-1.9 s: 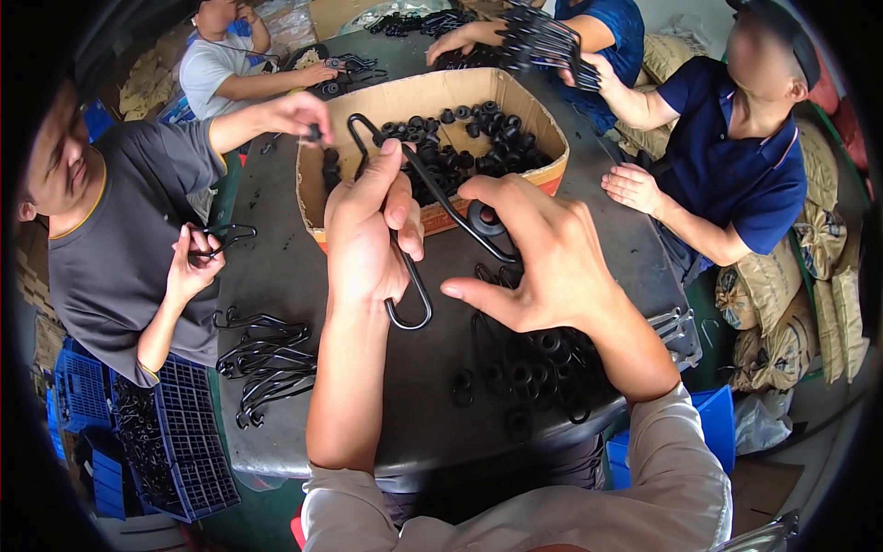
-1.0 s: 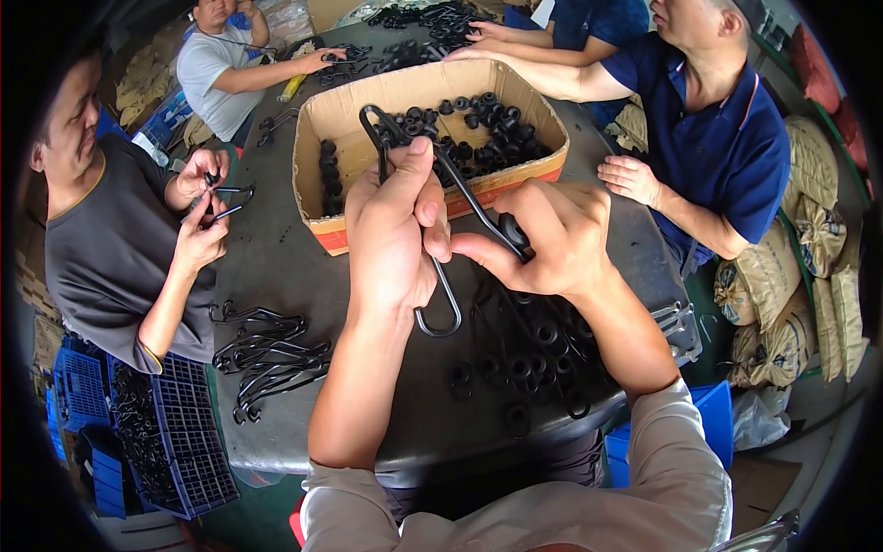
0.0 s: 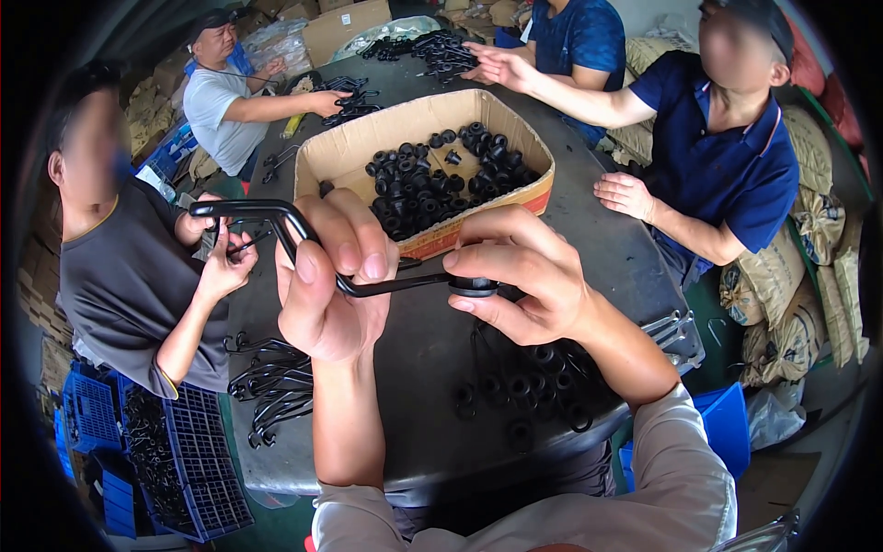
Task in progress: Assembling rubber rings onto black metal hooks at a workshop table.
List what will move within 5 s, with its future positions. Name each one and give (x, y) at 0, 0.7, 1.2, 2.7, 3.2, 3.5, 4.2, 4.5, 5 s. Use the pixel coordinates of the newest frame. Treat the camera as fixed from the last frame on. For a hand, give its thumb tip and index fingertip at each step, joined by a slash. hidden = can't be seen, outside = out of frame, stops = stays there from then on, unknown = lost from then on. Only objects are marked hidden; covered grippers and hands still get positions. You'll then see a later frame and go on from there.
black metal hook: (324, 255) (439, 254) (456, 262) (355, 301) (343, 275) (347, 242) (366, 228) (402, 247) (435, 252)
black rubber ring: (473, 283) (514, 264) (511, 258) (496, 285) (503, 284) (498, 270) (509, 297) (510, 284) (505, 268)
left hand: (290, 258)/(343, 260) (381, 194)/(405, 206) (398, 199)/(417, 216) (395, 344)/(403, 311) (367, 313)/(383, 285) (352, 263)/(385, 259) (366, 259)/(394, 266) (338, 196)/(379, 204) (385, 189)/(402, 203)
right hand: (456, 301)/(454, 259) (459, 311)/(491, 240) (469, 258)/(488, 245) (453, 318)/(474, 270) (455, 338)/(477, 262) (463, 313)/(476, 247) (464, 340)/(484, 273) (451, 313)/(487, 249) (466, 270)/(483, 254)

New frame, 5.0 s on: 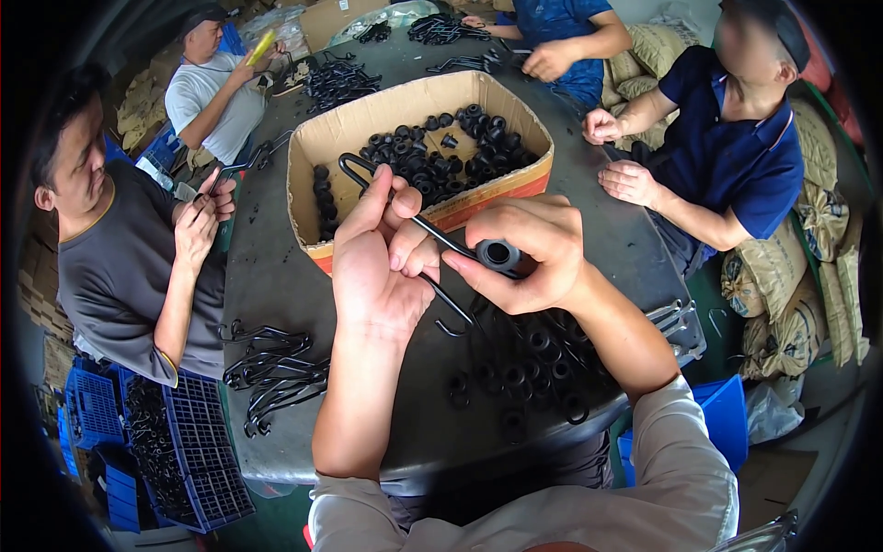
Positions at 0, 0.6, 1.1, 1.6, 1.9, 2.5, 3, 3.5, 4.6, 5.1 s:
black metal hook: (425, 237) (426, 178) (562, 99) (563, 105) (524, 117) (508, 139) (509, 139) (517, 139) (498, 154) (483, 158)
black rubber ring: hidden hidden hidden hidden (443, 181) (483, 209) (485, 206) (494, 202) (479, 208) (458, 231)
left hand: (373, 172)/(390, 186) (378, 154)/(444, 162) (387, 196)/(370, 189) (396, 195)/(381, 179) (444, 182)/(444, 159) (495, 212)/(491, 179) (496, 208)/(488, 174) (529, 251)/(497, 174) (541, 230)/(481, 185) (519, 220)/(466, 206)
right hand: (458, 256)/(475, 239) (453, 235)/(467, 238) (583, 119)/(573, 154) (581, 120)/(574, 156) (551, 122)/(541, 132) (531, 130)/(528, 138) (529, 128)/(526, 139) (537, 122)/(528, 134) (516, 135)/(512, 155) (503, 146)/(505, 165)

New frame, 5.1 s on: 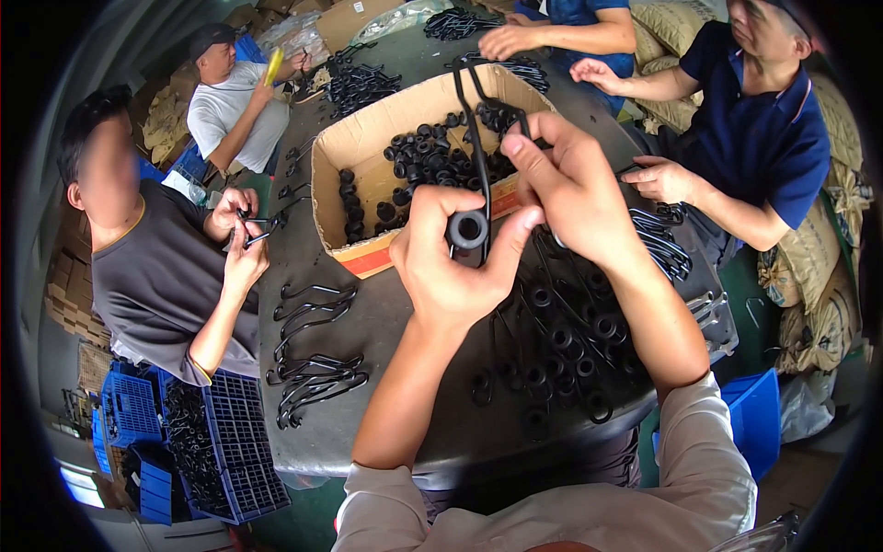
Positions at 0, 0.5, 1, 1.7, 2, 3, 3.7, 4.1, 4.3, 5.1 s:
black metal hook: (490, 155) (510, 145) (472, 235) (534, 329) hidden hidden hidden hidden hidden hidden
black rubber ring: (469, 229) (485, 203) (483, 297) (529, 380) hidden hidden hidden hidden hidden hidden
bundle of hooks with rubber rings: (560, 338) (560, 338) (560, 338) (560, 338) (562, 343) (537, 352) (528, 346) (527, 341) (535, 345) (566, 337)
left hand: (530, 216)/(475, 204) (530, 260)/(490, 181) (438, 279)/(452, 248) (529, 319)/(520, 331) (536, 329)/(484, 305) (499, 322)/(494, 329) (508, 315)/(494, 321) (507, 317)/(492, 319) (513, 321)/(502, 323) (493, 325)/(485, 317)
right hand: (510, 141)/(516, 159) (533, 116)/(531, 138) (486, 202)/(505, 219) (548, 319)/(565, 300) (609, 294)/(622, 268) (553, 286)/(575, 304) (546, 293)/(542, 298) (547, 305)/(542, 316) (556, 318)/(552, 316) (574, 320)/(568, 297)

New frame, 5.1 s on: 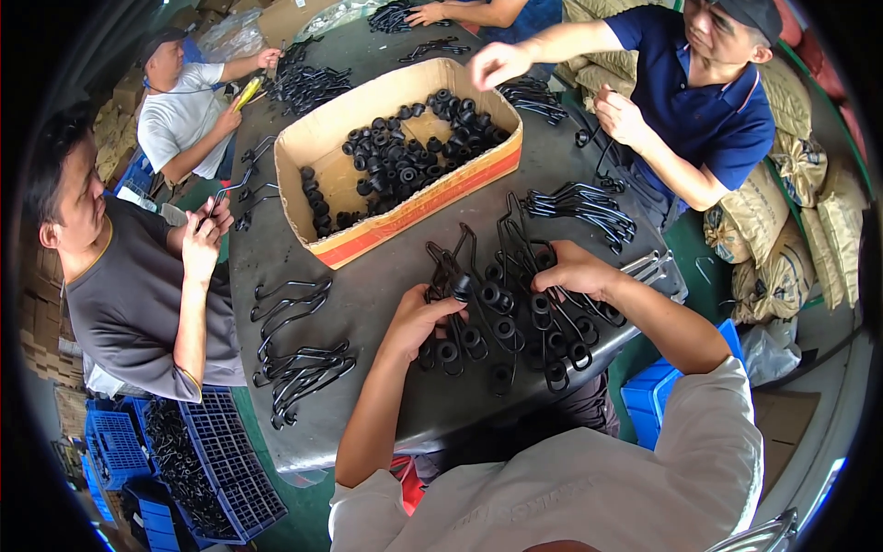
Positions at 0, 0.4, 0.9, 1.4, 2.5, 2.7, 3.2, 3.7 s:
bundle of hooks with rubber rings: (531, 301) (558, 291) (568, 278) (560, 257) (318, 97) (298, 88) (301, 92) (261, 97)
left hand: (463, 299)/(453, 293) (472, 311)/(454, 297) (449, 310)/(411, 285) (448, 310)/(445, 297) (428, 322)/(421, 320) (435, 321)/(426, 318) (446, 325)/(433, 320) (431, 321)/(418, 312)
right hand: (535, 286)/(527, 267) (563, 285)/(548, 256) (572, 281)/(565, 247) (582, 209)/(573, 203) (345, 51)/(345, 60) (325, 45)/(327, 54) (306, 54)/(313, 59) (289, 54)/(307, 29)

